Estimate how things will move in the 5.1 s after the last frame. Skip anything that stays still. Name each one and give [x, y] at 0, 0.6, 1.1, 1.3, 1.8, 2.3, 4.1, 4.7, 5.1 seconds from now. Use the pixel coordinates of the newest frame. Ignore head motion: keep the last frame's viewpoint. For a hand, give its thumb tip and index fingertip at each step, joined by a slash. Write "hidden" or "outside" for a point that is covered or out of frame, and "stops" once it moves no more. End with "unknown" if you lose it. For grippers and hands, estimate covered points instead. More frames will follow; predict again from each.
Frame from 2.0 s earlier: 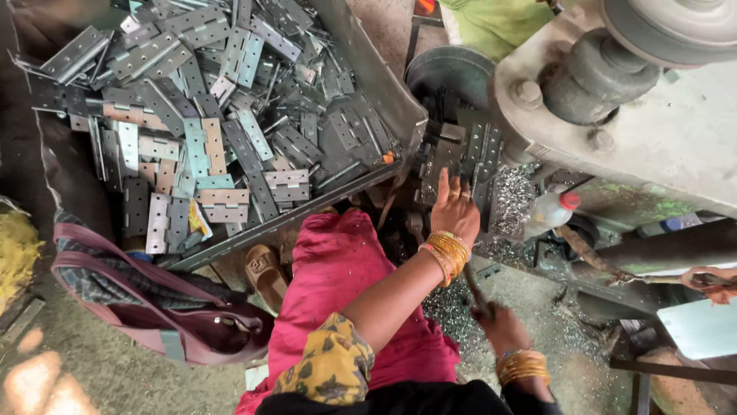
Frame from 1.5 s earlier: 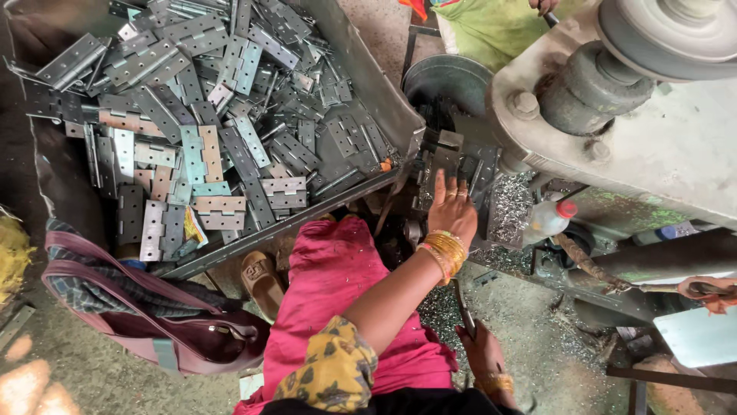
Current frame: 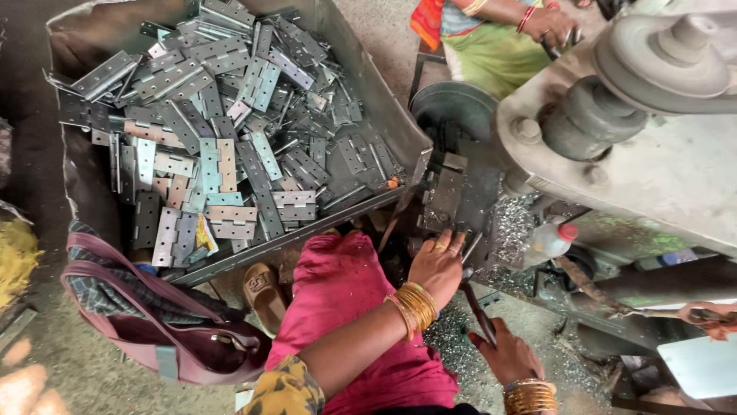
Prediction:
metal lever handle: [479, 314] [470, 324] [481, 320] [465, 326] [477, 323] [465, 331] [454, 309] [470, 313] [484, 321]
steel hinge: [466, 244] [464, 222] [470, 220] [466, 218] [475, 209] [475, 195] [493, 184] stops
steel hinge: [356, 154] [356, 154] [356, 154] [356, 154] [356, 154] [356, 154] [345, 122] [372, 190] [485, 242]
left hand: [455, 263]/[457, 248] [462, 250]/[458, 242] [463, 253]/[457, 245] [463, 246]/[457, 238] [469, 235]/[463, 226] [464, 229]/[462, 218] [358, 153]/[357, 144] [353, 189]/[358, 182] [481, 273]/[481, 259]
right hand: [471, 333]/[490, 328] [468, 343]/[482, 343] [472, 341]/[482, 348] [462, 340]/[469, 342] [459, 341]/[466, 347] [465, 340]/[475, 345] [466, 307]/[478, 308] [465, 334]/[476, 330] [471, 335]/[488, 322]

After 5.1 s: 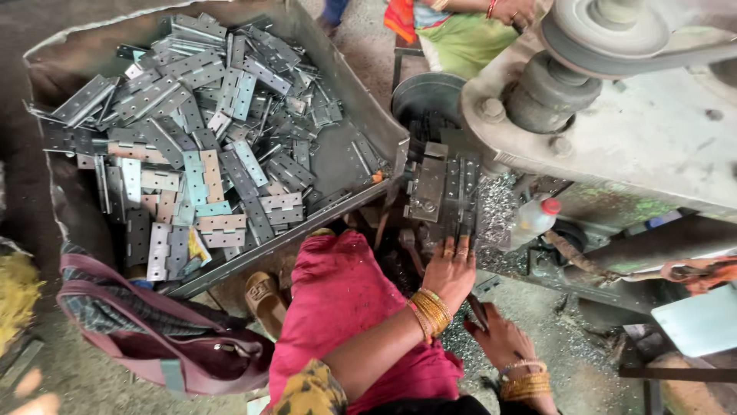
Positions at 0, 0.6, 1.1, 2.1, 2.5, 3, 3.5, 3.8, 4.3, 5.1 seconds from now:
metal lever handle: [477, 309] [464, 315] [474, 308] [481, 307] [482, 304] [475, 307] [463, 317] [475, 303] [468, 320] [467, 308]
steel hinge: [458, 228] [454, 210] [459, 198] [453, 217] [460, 206] [448, 209] [443, 203] [447, 195] [457, 183] [452, 177]
steel hinge: [330, 202] [330, 202] [330, 202] [330, 202] [330, 202] [330, 202] [330, 202] [330, 202] [330, 202] [309, 206]
left hand: [465, 261]/[465, 247] [447, 231]/[445, 221] [452, 227]/[450, 216] [451, 248]/[450, 227] [471, 229]/[471, 227] [454, 242]/[451, 242] [450, 244]/[443, 244] [452, 239]/[447, 241] [453, 222]/[451, 211] [339, 214]/[338, 211]
right hand: [464, 323]/[482, 309] [460, 329]/[470, 329] [473, 333]/[483, 336] [503, 302]/[515, 292] [498, 298]/[507, 289] [480, 328]/[488, 319] [466, 331]/[473, 333] [469, 337]/[479, 339] [469, 331]/[482, 330] [473, 329]/[475, 336]

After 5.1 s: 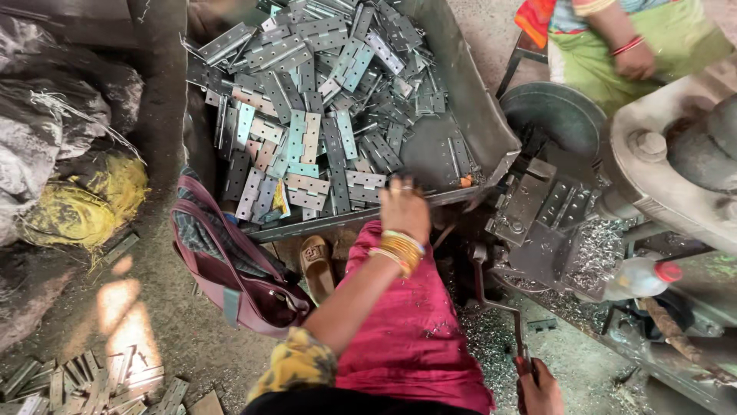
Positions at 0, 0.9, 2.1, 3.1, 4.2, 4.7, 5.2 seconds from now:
metal lever handle: [519, 338] [532, 338] [512, 343] [526, 338] [528, 309] [520, 301] [509, 286]
steel hinge: [403, 184] [551, 253] [555, 218] [572, 215] [516, 229] [513, 235] [544, 227]
left hand: [423, 201]/[421, 198] [533, 283]/[535, 271] [537, 249]/[536, 239] [544, 251]/[544, 232] [468, 241]/[475, 221] [465, 244]/[469, 230] [488, 234]/[486, 222]
right hand: [519, 361]/[518, 369] [527, 355]/[529, 365] [512, 361]/[521, 366] [517, 361]/[524, 371] [521, 333]/[528, 335] [506, 336]/[520, 330] [505, 323]/[513, 308]

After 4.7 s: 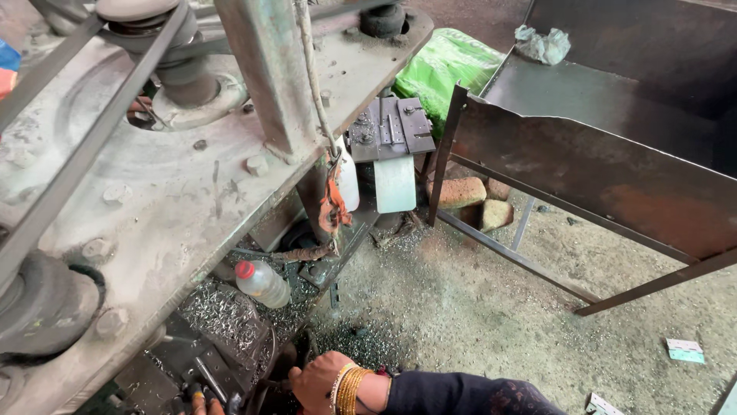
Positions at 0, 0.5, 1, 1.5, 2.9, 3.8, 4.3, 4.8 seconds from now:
metal lever handle: [276, 384] [264, 385] [295, 386] [329, 364] [343, 346] [325, 349] [300, 355] [295, 365]
steel hinge: [210, 376] [190, 366] outside outside [136, 404] outside stops
left hand: [226, 408]/[211, 400] [204, 404]/[192, 402] [230, 395]/[224, 391] [219, 376]/[209, 370] [203, 364]/[193, 348] outside outside [231, 379]/[220, 370]
right hand: [308, 407]/[310, 376] [300, 395]/[292, 373] [315, 386]/[307, 369] [343, 377]/[346, 362] [359, 360]/[365, 346] [303, 322]/[299, 307] [299, 360]/[295, 341] [292, 368]/[289, 351]

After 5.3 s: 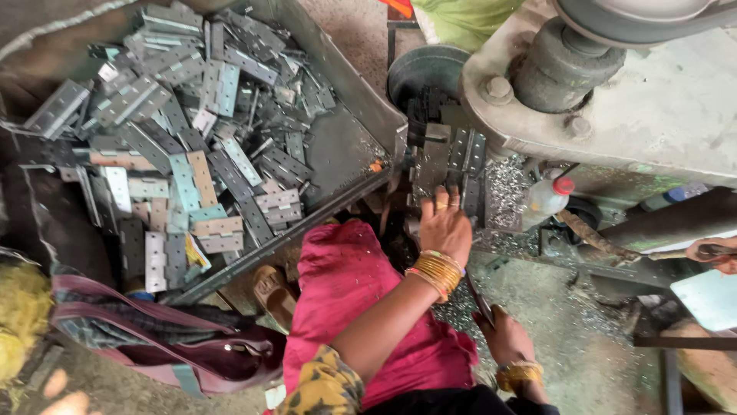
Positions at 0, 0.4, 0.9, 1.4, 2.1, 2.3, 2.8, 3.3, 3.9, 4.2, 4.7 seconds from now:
metal lever handle: [479, 300] [470, 294] [475, 300] [481, 288] [480, 275] [480, 274] [480, 276] [474, 277] [474, 297] stops
steel hinge: [463, 194] [457, 187] [467, 180] [471, 166] [457, 225] [461, 193] [457, 188] [458, 173] [465, 165] [455, 167] [457, 158]
left hand: [458, 221]/[453, 220] [450, 218]/[446, 208] [451, 211]/[453, 209] [453, 197]/[453, 189] [446, 239]/[445, 222] [462, 200]/[460, 193] [457, 215]/[451, 206] [449, 204]/[446, 201] [452, 199]/[453, 182] [453, 199]/[449, 187] [452, 186]/[449, 171]
right hand: [474, 313]/[486, 312] [470, 309]/[481, 316] [472, 315]/[480, 317] [477, 319]/[486, 321] [495, 274]/[502, 265] [491, 281]/[499, 267] [484, 290]/[497, 282] [474, 308]/[483, 308] [470, 312]/[480, 311] [474, 314]/[485, 313] [467, 311]/[476, 307]

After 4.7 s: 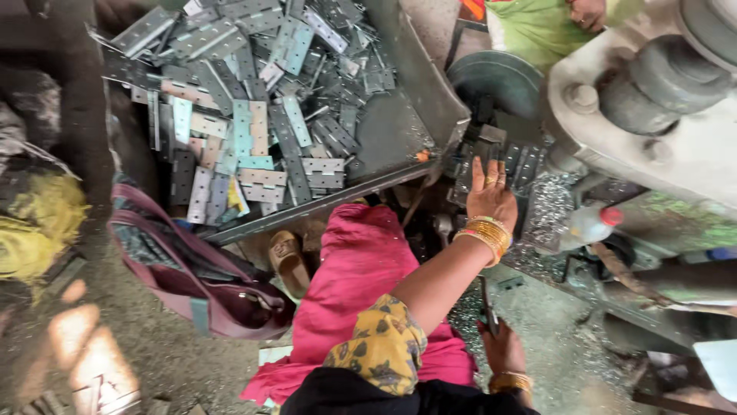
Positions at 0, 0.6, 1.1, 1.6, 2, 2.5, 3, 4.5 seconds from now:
metal lever handle: [488, 311] [521, 289] [521, 289] [521, 289] [521, 289] [521, 289] [527, 277] [489, 309]
steel hinge: hidden hidden hidden [341, 106] [346, 95] [464, 265] [508, 214] [515, 181]
left hand: [506, 194]/[505, 179] [352, 177]/[343, 174] [343, 132]/[330, 125] [356, 113]/[347, 109] [345, 112]/[339, 103] [461, 265]/[467, 251] [504, 220]/[506, 210] [503, 209]/[501, 206]
right hand: [482, 322]/[491, 321] [550, 288]/[562, 291] [551, 287]/[556, 288] [549, 292]/[555, 289] [533, 285]/[543, 275] [471, 291]/[479, 261] [538, 299]/[554, 294] [484, 331]/[493, 332]

